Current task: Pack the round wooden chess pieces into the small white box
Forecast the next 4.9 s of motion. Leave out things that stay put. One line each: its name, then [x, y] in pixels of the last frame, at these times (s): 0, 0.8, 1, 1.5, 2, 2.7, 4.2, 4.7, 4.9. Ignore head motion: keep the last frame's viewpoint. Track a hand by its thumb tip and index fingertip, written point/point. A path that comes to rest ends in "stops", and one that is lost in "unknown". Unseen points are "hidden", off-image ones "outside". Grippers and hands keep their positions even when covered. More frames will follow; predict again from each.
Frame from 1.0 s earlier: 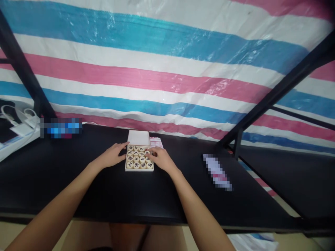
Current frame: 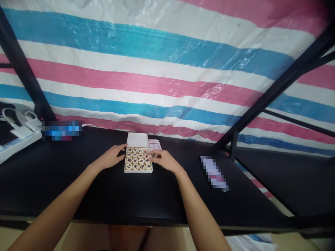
round wooden chess piece: [149, 159] [156, 161] stops
round wooden chess piece: [149, 167] [149, 167] [149, 167] [149, 166] [163, 172] [159, 167] hidden [156, 168] [156, 168]
round wooden chess piece: hidden hidden hidden hidden hidden hidden [142, 167] [159, 153] [158, 153]
right hand: [149, 159]/[148, 156] [156, 161]/[161, 164] [154, 159]/[161, 163] [147, 168]/[147, 165] [160, 165]/[164, 166] [161, 168]/[158, 168] [140, 169]/[140, 169] [160, 154]/[158, 152] [158, 154]/[157, 151]

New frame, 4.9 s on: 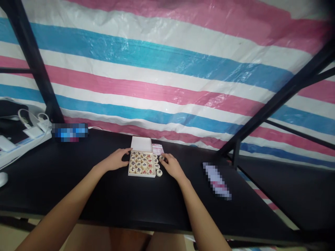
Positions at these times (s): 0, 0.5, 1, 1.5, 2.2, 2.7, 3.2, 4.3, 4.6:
round wooden chess piece: hidden hidden hidden hidden hidden hidden hidden [169, 161] [162, 163]
right hand: [161, 159]/[160, 156] [167, 164]/[162, 153] [163, 163]/[159, 154] [162, 165]/[158, 151] [162, 160]/[159, 156] [165, 159]/[159, 155] [165, 160]/[157, 152] [170, 163]/[168, 157] [164, 165]/[163, 156]

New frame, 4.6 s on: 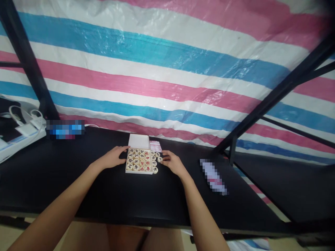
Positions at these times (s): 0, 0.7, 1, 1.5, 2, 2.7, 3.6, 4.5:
round wooden chess piece: hidden hidden hidden hidden [144, 162] [160, 164] stops
round wooden chess piece: hidden hidden hidden hidden hidden hidden [137, 167] [166, 167]
right hand: [162, 162]/[161, 153] [159, 161]/[158, 151] [159, 162]/[160, 147] [140, 162]/[138, 157] [145, 161]/[142, 161] [160, 165]/[159, 153] [135, 170]/[136, 172] [166, 166]/[165, 161]

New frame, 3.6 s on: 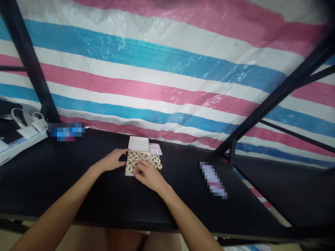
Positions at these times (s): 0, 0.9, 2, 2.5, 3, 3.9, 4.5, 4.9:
round wooden chess piece: [136, 169] [166, 169] hidden hidden [160, 171] stops
round wooden chess piece: hidden hidden [136, 166] [150, 160] [161, 156] [159, 156] hidden hidden
round wooden chess piece: hidden hidden hidden hidden hidden hidden [143, 157] [153, 156]
right hand: [134, 172]/[135, 174] [165, 169]/[165, 164] [137, 168]/[134, 169] [149, 159]/[148, 160] [164, 156]/[160, 157] [165, 160]/[155, 153] [144, 160]/[140, 156] [154, 156]/[152, 152]

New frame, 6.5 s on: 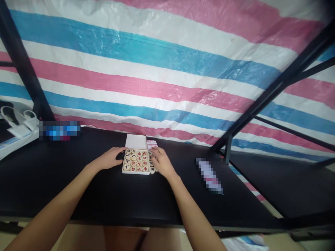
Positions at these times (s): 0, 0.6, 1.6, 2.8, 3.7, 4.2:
round wooden chess piece: hidden [134, 160] [162, 166] stops
round wooden chess piece: hidden hidden hidden hidden [142, 163] [163, 172]
right hand: [153, 157]/[148, 152] [134, 159]/[132, 159] [161, 162]/[162, 158] [160, 156]/[162, 152] [142, 164]/[140, 164] [164, 174]/[162, 173]

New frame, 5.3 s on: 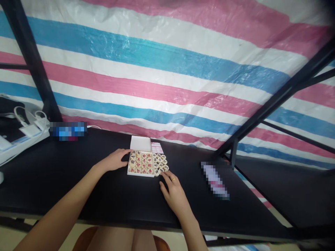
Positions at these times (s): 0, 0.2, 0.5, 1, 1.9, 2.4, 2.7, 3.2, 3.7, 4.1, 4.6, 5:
round wooden chess piece: hidden hidden hidden hidden [135, 167] [156, 152] [172, 158] [168, 158] stops
round wooden chess piece: hidden hidden hidden hidden hidden hidden hidden hidden [133, 153] [133, 154] [140, 160] [145, 161]
left hand: [128, 162]/[134, 151] [129, 162]/[134, 151] [129, 162]/[135, 151] [129, 162]/[134, 150] [127, 163]/[133, 151] [129, 162]/[134, 150] [129, 162]/[134, 150] [130, 162]/[134, 150] [129, 156]/[133, 152] [136, 157]/[133, 156] [140, 162]/[141, 157] [144, 166]/[145, 161]
right hand: [163, 182]/[160, 173] [162, 182]/[160, 173] [163, 182]/[160, 173] [162, 182]/[159, 175] [136, 168]/[135, 165] [155, 153]/[155, 152] [173, 158]/[172, 159] [169, 158]/[168, 152] [163, 155]/[161, 152] [158, 157]/[156, 155] [150, 161]/[148, 159] [147, 163]/[147, 163]

